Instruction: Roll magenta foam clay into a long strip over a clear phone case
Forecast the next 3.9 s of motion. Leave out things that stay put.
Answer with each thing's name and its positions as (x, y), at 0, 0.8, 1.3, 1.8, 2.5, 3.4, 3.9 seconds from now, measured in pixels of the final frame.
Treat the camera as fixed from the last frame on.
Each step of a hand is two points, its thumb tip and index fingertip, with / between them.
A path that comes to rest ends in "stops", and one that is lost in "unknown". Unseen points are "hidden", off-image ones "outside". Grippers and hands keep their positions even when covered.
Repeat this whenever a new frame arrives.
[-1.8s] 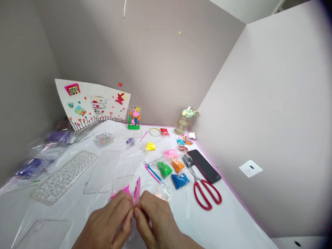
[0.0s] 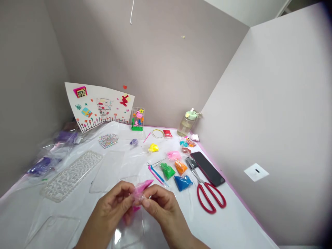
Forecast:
magenta foam clay lump: (141, 192) (139, 192) (140, 201) (141, 204) (125, 228) (137, 240) (128, 241)
small clear plastic clay wrapper: (137, 199) (139, 200) (140, 199) (140, 199) (129, 217) (136, 220) (126, 226)
left hand: (138, 194)/(136, 201) (139, 192)/(137, 214) (136, 198)/(136, 215) (135, 197)/(131, 215) (132, 193)/(128, 213) (134, 198)/(126, 217) (137, 199)/(128, 218)
right hand: (143, 202)/(141, 205) (141, 190)/(139, 200) (141, 197)/(143, 186) (143, 194)/(140, 199) (139, 215)/(132, 222) (140, 218)/(139, 214) (135, 216)/(135, 214)

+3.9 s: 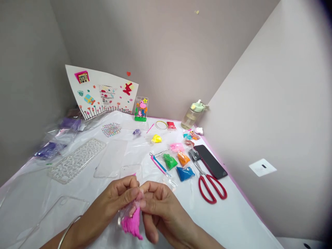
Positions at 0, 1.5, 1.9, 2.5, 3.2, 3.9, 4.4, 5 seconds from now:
magenta foam clay lump: (132, 223) hidden (132, 188) (132, 187) (140, 186) (138, 184) (125, 172) (133, 188)
small clear plastic clay wrapper: (130, 210) (129, 241) (144, 192) (146, 182) (150, 180) (152, 179) (145, 174) (146, 196)
left hand: (140, 186)/(131, 202) (149, 220)/(136, 227) (134, 172)/(144, 178) (137, 187)/(141, 183) (135, 190)/(146, 185) (140, 181)/(137, 179) (130, 172)/(127, 170) (139, 187)/(140, 188)

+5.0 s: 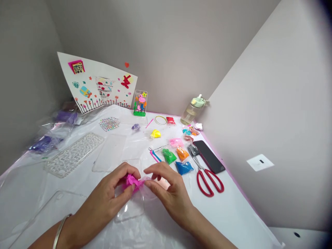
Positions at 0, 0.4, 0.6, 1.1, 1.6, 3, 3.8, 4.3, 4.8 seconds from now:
magenta foam clay lump: (132, 182) (133, 182) (134, 181) (130, 183) (140, 170) (138, 184) (141, 175) (143, 167) (142, 167)
small clear plastic clay wrapper: (145, 190) (140, 197) (140, 196) (142, 190) (145, 186) (125, 199) (119, 194) (118, 188) (139, 189)
left hand: (138, 181)/(139, 182) (139, 181)/(138, 182) (140, 181)/(137, 179) (139, 181)/(139, 181) (141, 186)/(135, 165) (136, 185)/(124, 190) (134, 178)/(123, 184) (132, 175)/(127, 184) (134, 180)/(131, 185)
right hand: (146, 181)/(144, 174) (148, 174)/(149, 180) (148, 173)/(149, 180) (144, 184)/(148, 186) (149, 174)/(152, 180) (145, 190)/(146, 194) (154, 187)/(153, 190) (150, 178)/(144, 171) (149, 174)/(150, 172)

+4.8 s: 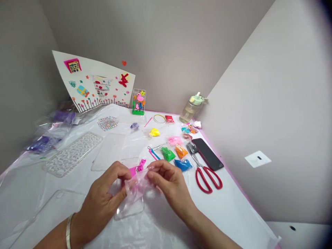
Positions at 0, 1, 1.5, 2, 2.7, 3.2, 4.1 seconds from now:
magenta foam clay lump: (141, 165) (141, 165) (141, 165) (141, 165) (149, 157) (158, 176) hidden
sealed magenta clay packet: (132, 176) (132, 176) (132, 176) (132, 176) (127, 182) (134, 179) (142, 140)
left hand: (132, 179)/(130, 184) (126, 170)/(122, 167) (126, 168)/(124, 166) (120, 165)/(122, 167) (129, 169)/(127, 160) (132, 186)/(140, 157) (131, 189)/(136, 175)

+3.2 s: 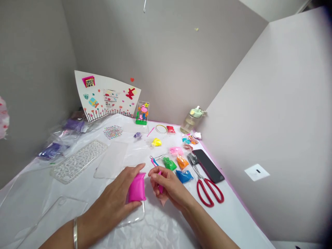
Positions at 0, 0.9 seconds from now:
sealed magenta clay packet: (137, 188) (145, 150)
left hand: (136, 196)/(144, 166) (133, 199)/(139, 185)
right hand: (151, 174)/(149, 177) (148, 143)/(150, 150)

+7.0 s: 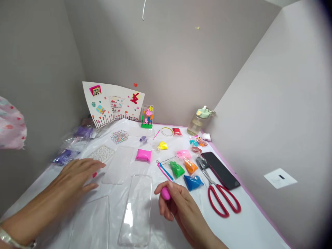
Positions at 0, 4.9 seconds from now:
right hand: (167, 180)/(154, 194) (92, 227)/(97, 201)

